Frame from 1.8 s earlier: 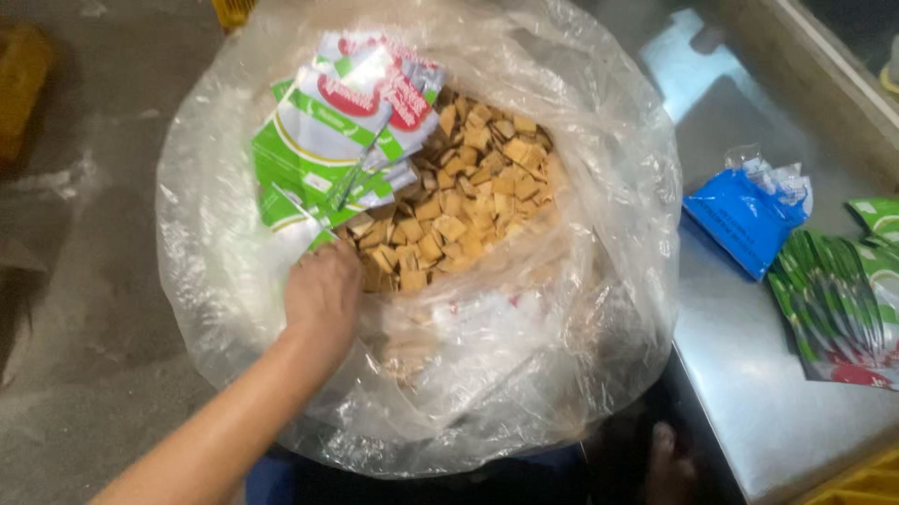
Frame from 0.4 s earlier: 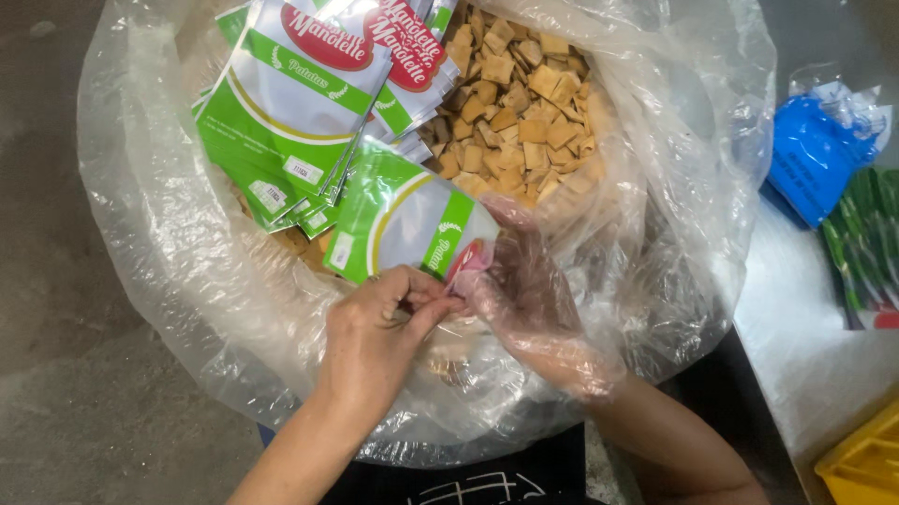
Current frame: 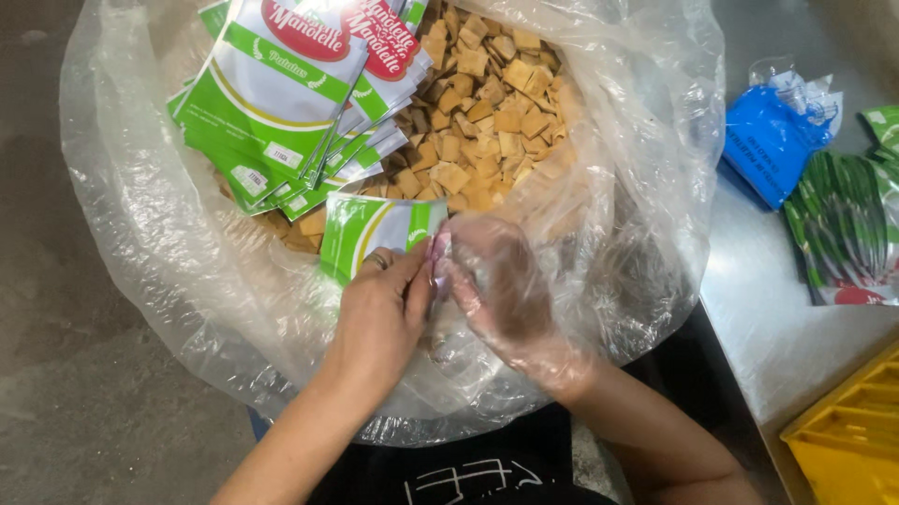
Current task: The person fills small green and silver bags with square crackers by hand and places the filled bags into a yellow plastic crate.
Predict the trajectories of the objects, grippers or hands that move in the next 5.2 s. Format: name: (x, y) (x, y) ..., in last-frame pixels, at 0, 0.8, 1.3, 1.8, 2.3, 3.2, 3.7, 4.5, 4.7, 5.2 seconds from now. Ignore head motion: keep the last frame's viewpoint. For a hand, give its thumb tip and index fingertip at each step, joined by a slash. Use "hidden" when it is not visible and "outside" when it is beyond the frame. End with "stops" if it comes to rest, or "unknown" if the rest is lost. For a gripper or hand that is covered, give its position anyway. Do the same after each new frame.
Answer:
green and silver bag: (382, 238) (415, 199) (423, 213) (450, 262) (473, 279) (440, 307) (377, 252) (382, 259) stops
handful of square crackers: hidden hidden hidden hidden hidden hidden hidden (493, 189) (494, 160) (516, 167)
left hand: (431, 268)/(430, 238) (461, 296)/(467, 252) (468, 335)/(492, 274) (520, 377)/(550, 320) (393, 220)/(382, 229) (424, 364)/(410, 235) (419, 293)/(312, 222) (423, 292)/(312, 225) stops
right hand: (454, 265)/(470, 222) (438, 265)/(432, 246) (431, 241)/(400, 226) (450, 262)/(414, 253) (455, 267)/(414, 261) (506, 283)/(425, 304) (477, 182)/(483, 130) (478, 206)/(469, 179) (476, 176)/(473, 152) (541, 121)/(498, 123)

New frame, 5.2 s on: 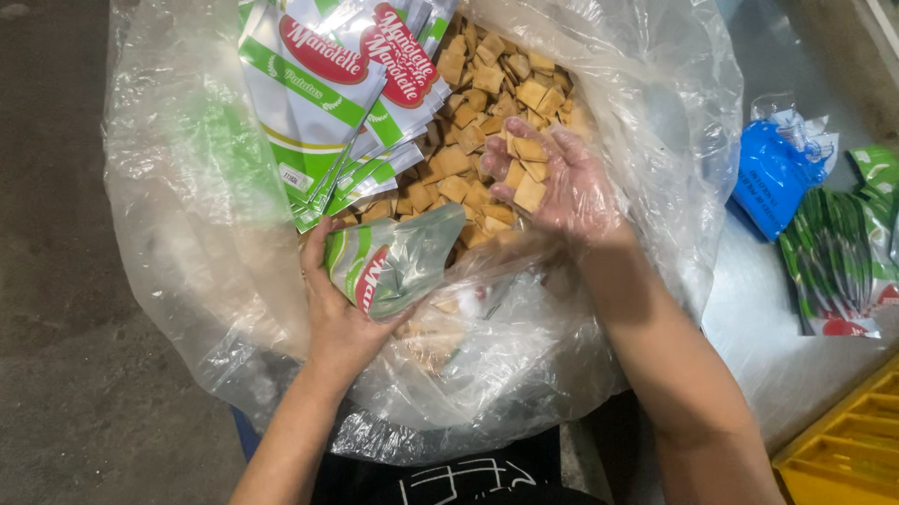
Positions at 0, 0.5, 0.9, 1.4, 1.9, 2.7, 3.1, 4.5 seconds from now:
green and silver bag: (389, 261) (394, 247) (398, 230) (394, 233) (389, 235) (388, 239) (387, 238) (390, 231)
handful of square crackers: (525, 171) (529, 171) (478, 132) (399, 245) (394, 249) (392, 254) (391, 253) hidden
handful of square crackers: hidden hidden hidden hidden (475, 221) (511, 183) (522, 171) (402, 230)
left hand: (426, 294)/(323, 221) (426, 292)/(318, 212) (429, 281)/(322, 204) (429, 278)/(321, 205) (427, 277)/(319, 208) (424, 281)/(317, 212) (424, 281)/(316, 212) (429, 274)/(317, 208)
right hand: (557, 127)/(511, 126) (548, 128)/(517, 130) (532, 71)/(487, 70) (459, 215)/(461, 154) (472, 235)/(459, 215) (530, 135)/(491, 152) (537, 129)/(503, 143) (441, 218)/(449, 168)

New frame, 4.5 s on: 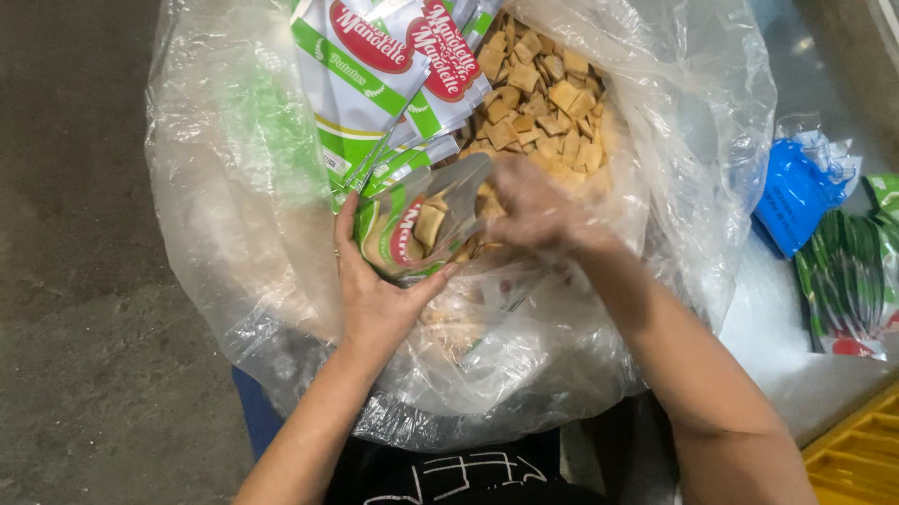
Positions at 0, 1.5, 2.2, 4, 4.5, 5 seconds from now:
green and silver bag: (419, 222) (416, 227) (419, 227) outside hidden hidden
green and silver bag: (354, 87) (354, 87) (354, 87) (354, 87) (354, 87) (280, 88)
handful of square crackers: hidden (528, 189) (502, 141) hidden hidden hidden
right hand: (467, 213)/(478, 166) (577, 128)/(514, 149) (528, 85)/(508, 89) outside outside (823, 450)/(836, 443)

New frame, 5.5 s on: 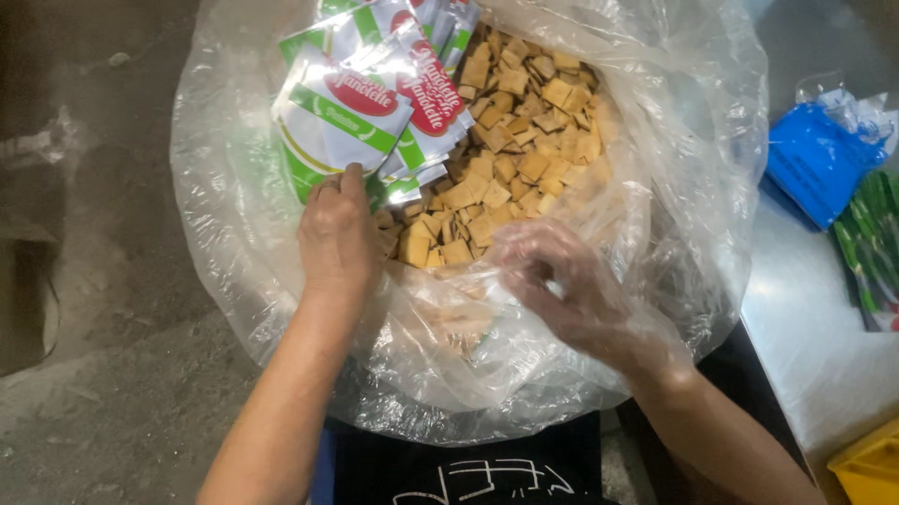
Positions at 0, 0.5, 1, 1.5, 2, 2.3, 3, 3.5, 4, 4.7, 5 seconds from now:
green and silver bag: (337, 126) (393, 163) (407, 188) (455, 227) (485, 234) (471, 247) (483, 206) (477, 226) (503, 219) (531, 291) (534, 277)
left hand: (352, 208)/(351, 165) (426, 228)/(415, 206) (397, 241)/(397, 228) (468, 301)/(467, 283) (491, 309)/(488, 300) (501, 310)/(488, 299) (492, 283)/(492, 232) (500, 306)/(517, 245) (512, 316)/(542, 262) (463, 230)/(434, 227) (403, 218)/(414, 240)
right hand: (503, 272)/(498, 265) (450, 205)/(436, 192) (432, 287)/(425, 231) (491, 285)/(489, 256) (516, 312)/(515, 271) (536, 293)/(523, 264) (511, 309)/(497, 293) (475, 268)/(458, 246) (486, 257)/(471, 228) (499, 292)/(479, 249) (527, 291)/(498, 245)

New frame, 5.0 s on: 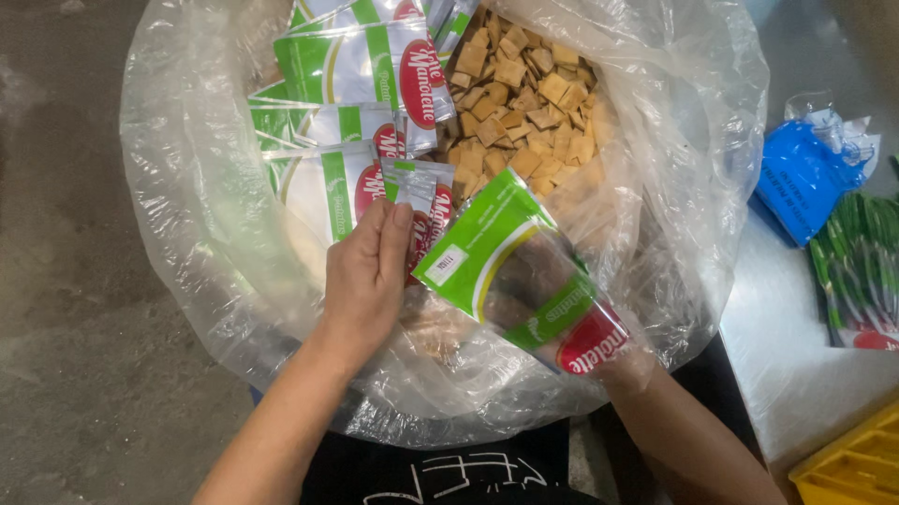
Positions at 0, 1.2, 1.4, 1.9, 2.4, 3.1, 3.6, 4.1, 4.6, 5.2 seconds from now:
green and silver bag: (523, 278) (487, 306) (442, 273) (414, 258) (411, 251) (403, 258) (405, 259) (400, 261) (401, 269) (410, 252)
handful of square crackers: hidden hidden hidden hidden (470, 152) (537, 141) (540, 177) (539, 189) (533, 196) (537, 201)
left hand: (403, 212)/(411, 235) (441, 348)/(434, 222) (455, 327)/(390, 209) (446, 293)/(338, 204) (445, 285)/(334, 203) (446, 297)/(333, 207) (447, 301)/(332, 204) (444, 300)/(335, 202) (420, 280)/(332, 205) (453, 298)/(336, 202)
right hand: (525, 294)/(495, 245) (525, 303)/(477, 296) (543, 333)/(498, 311) (449, 150)/(488, 64) (454, 170)/(458, 111) (551, 105)/(522, 107) (594, 126)/(533, 137) (566, 161)/(525, 163) (608, 154)/(521, 161) (582, 165)/(522, 172)

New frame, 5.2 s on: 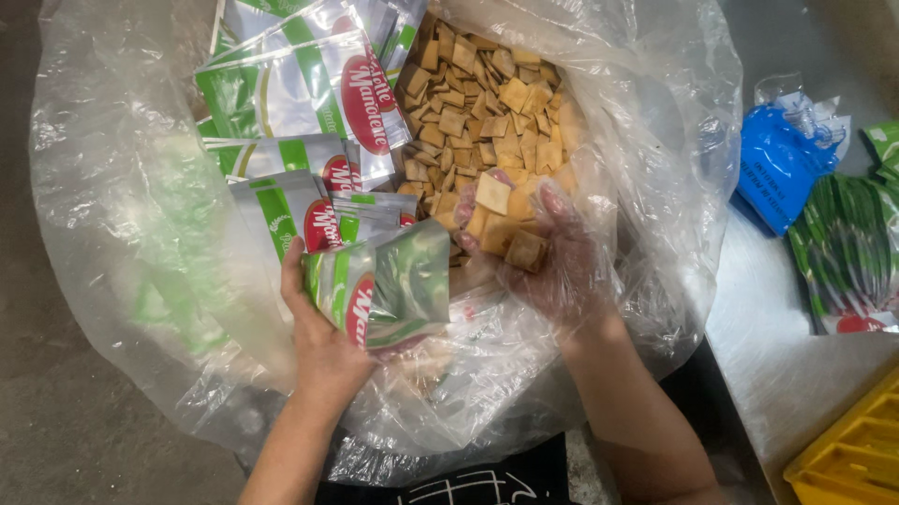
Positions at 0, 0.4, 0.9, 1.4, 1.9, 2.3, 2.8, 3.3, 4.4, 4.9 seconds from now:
green and silver bag: (377, 288) (381, 283) (380, 280) (373, 285) (398, 250) (385, 251) (376, 262) (374, 263) (373, 269) (374, 272)
handful of square crackers: (506, 222) (509, 220) (504, 218) (503, 223) (492, 179) (393, 265) (383, 270) (381, 273) (377, 278) (378, 280)
handful of square crackers: hidden hidden hidden hidden hidden hidden hidden (457, 178) (500, 189) (510, 174)
left hand: (426, 330)/(292, 244) (421, 314)/(295, 240) (407, 297)/(295, 236) (420, 313)/(289, 240) (428, 301)/(303, 228) (425, 304)/(298, 231) (420, 305)/(289, 238) stops
right hand: (547, 185)/(488, 191) (517, 199)/(488, 196) (554, 181)/(487, 179) (535, 221)/(486, 181) (532, 139)/(505, 126) (519, 130)/(477, 128) (443, 255)/(430, 203) (440, 201)/(436, 178) (530, 145)/(491, 141) (527, 146)/(497, 148)

